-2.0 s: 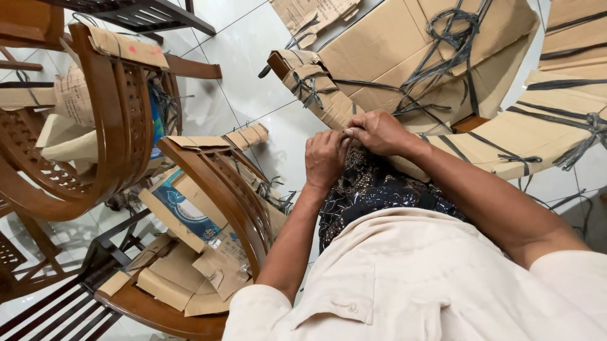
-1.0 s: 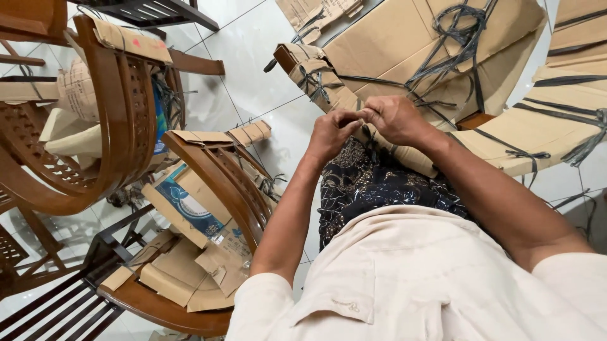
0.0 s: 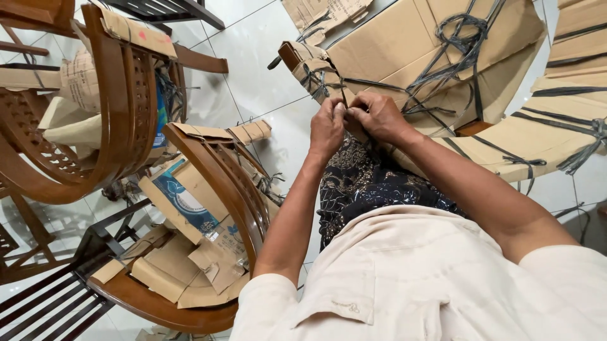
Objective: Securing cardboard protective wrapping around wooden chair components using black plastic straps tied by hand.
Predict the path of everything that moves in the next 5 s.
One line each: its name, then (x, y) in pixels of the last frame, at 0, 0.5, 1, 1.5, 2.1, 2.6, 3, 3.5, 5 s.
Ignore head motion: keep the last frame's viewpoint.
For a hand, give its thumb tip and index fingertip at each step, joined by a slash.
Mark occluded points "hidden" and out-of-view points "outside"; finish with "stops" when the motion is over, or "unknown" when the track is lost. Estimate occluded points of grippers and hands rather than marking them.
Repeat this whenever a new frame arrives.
short black plastic strap: (345, 106) (342, 107) (343, 110) (344, 119) (347, 115) (372, 121) stops
left hand: (341, 106)/(346, 102) (346, 119)/(340, 97) (339, 121)/(336, 100) (349, 123)/(342, 118) (345, 117)/(341, 118) (323, 124)/(320, 117) (347, 137)/(349, 137) (329, 70)/(291, 59) (323, 75)/(292, 57)
right hand: (350, 112)/(351, 110) (347, 109)/(344, 105) (348, 117)/(348, 114) (347, 121)/(342, 125) (346, 111)/(346, 112) (367, 101)/(357, 88) (364, 119)/(352, 115) (392, 128)/(383, 124) (552, 10)/(541, 8)

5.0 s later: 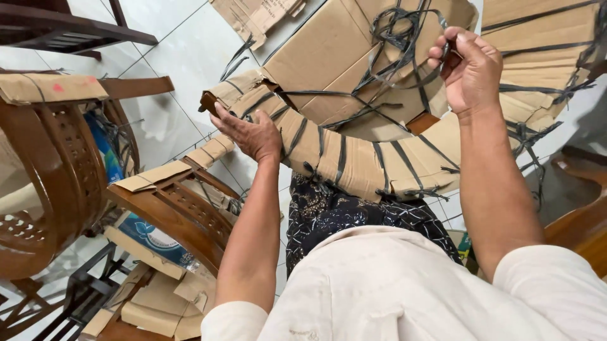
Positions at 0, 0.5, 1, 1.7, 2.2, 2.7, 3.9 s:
black plastic strap: (443, 52) (359, 86) (297, 136) (318, 77) (301, 101) (295, 87) (352, 132)
left hand: (255, 114)/(216, 105) (358, 153)/(336, 115) (314, 140)/(327, 133) (253, 154)/(261, 164) (293, 144)/(293, 145) (269, 144)/(268, 156) (274, 196)/(278, 204)
right hand: (458, 36)/(448, 34) (372, 89)/(370, 80) (315, 155)/(312, 145) (326, 83)/(323, 85) (303, 108)/(296, 112) (310, 98)/(316, 103) (395, 116)/(393, 122)

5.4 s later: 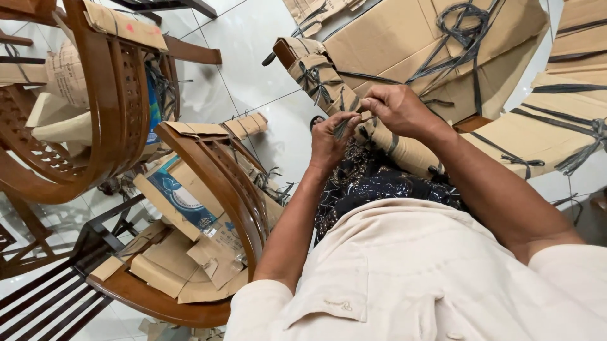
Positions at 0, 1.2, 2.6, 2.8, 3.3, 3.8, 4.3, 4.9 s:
black plastic strap: (355, 114) (362, 107) (353, 109) (353, 109) (352, 109) (353, 109) (353, 111) (344, 130)
left hand: (359, 117)/(363, 114) (362, 121)/(361, 118) (332, 128)/(336, 126) (333, 131)/(337, 131) (335, 132)/(339, 129) (336, 135)/(338, 130) (346, 134)/(349, 125) (353, 130)/(358, 127)
right hand: (363, 102)/(363, 109) (371, 104)/(362, 105) (392, 92)/(392, 103) (394, 96)/(394, 108) (393, 103)/(392, 111) (397, 92)/(396, 102) (380, 111)/(381, 114) (349, 124)/(348, 112)

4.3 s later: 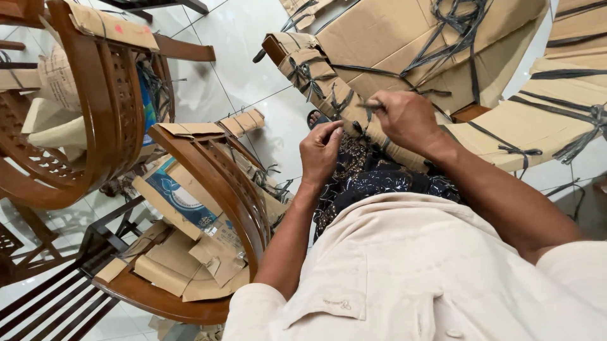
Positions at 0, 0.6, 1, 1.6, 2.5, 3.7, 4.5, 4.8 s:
black plastic strap: (345, 106) (337, 126) (346, 126) (368, 120) (342, 114) (348, 131) (350, 129) (360, 120)
left hand: (339, 129)/(342, 120) (347, 125)/(352, 121) (357, 123)/(361, 119) (358, 116)/(356, 126) (338, 102)/(339, 129) (353, 136)/(348, 134) (335, 148)/(335, 152) (343, 122)/(352, 126)
right hand: (373, 105)/(374, 108) (341, 120)/(340, 107) (351, 108)/(352, 110) (380, 103)/(372, 103) (347, 124)/(344, 112) (351, 126)/(355, 128) (363, 112)/(376, 110) (374, 108)/(386, 111)

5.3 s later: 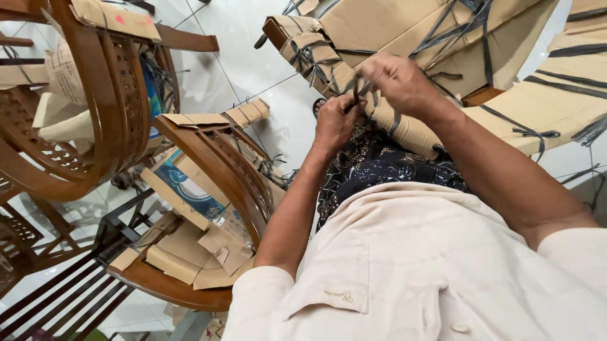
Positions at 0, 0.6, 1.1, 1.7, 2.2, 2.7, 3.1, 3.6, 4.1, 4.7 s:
black plastic strap: (358, 93) (365, 103) (360, 106) (348, 97) (345, 98) (353, 90) (350, 97) (350, 104) stops
left hand: (364, 104)/(366, 99) (360, 104)/(361, 100) (354, 109)/(346, 99) (353, 96)/(352, 96) (349, 107)/(346, 97) (351, 107)/(345, 94) (353, 108)/(347, 94) (349, 110)/(344, 94) (344, 106)/(346, 110) (349, 107)/(346, 104)
right hand: (361, 65)/(363, 84) (366, 93)/(369, 100) (365, 114)/(369, 117) (355, 108)/(353, 98) (350, 104)/(348, 100) (355, 93)/(356, 90) (353, 96)/(349, 91) (356, 104)/(352, 102) (357, 108)/(352, 107) (356, 110)/(350, 109)

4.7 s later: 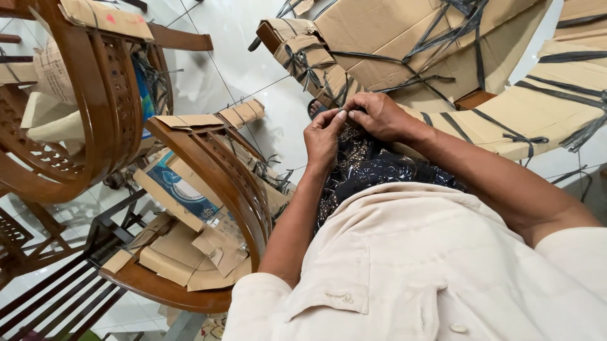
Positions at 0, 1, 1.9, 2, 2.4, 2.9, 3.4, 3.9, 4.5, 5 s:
black plastic strap: (346, 110) (348, 108) (360, 102) (360, 102) (360, 102) (360, 102) (360, 102) hidden hidden hidden
long black plastic strap: (420, 81) (420, 81) (420, 81) (420, 81) (420, 81) (396, 95) (452, 24) (407, 68) (297, 111) (304, 117)
left hand: (344, 111)/(341, 108) (333, 111)/(333, 116) (366, 63)/(355, 68) (371, 68)/(358, 74) (364, 65)/(353, 73) (353, 71)/(350, 75) (360, 68)/(355, 72) (413, 89)/(396, 97) (235, 59)/(259, 83) (205, 64)/(227, 85)
right hand: (350, 114)/(345, 113) (364, 94)/(366, 98) (394, 121)/(390, 117) (394, 120)/(389, 117) (403, 101)/(399, 96) (393, 100)/(397, 91) (465, 25)/(458, 16) (427, 82)/(421, 57) (344, 135)/(337, 145) (442, 159)/(439, 173)

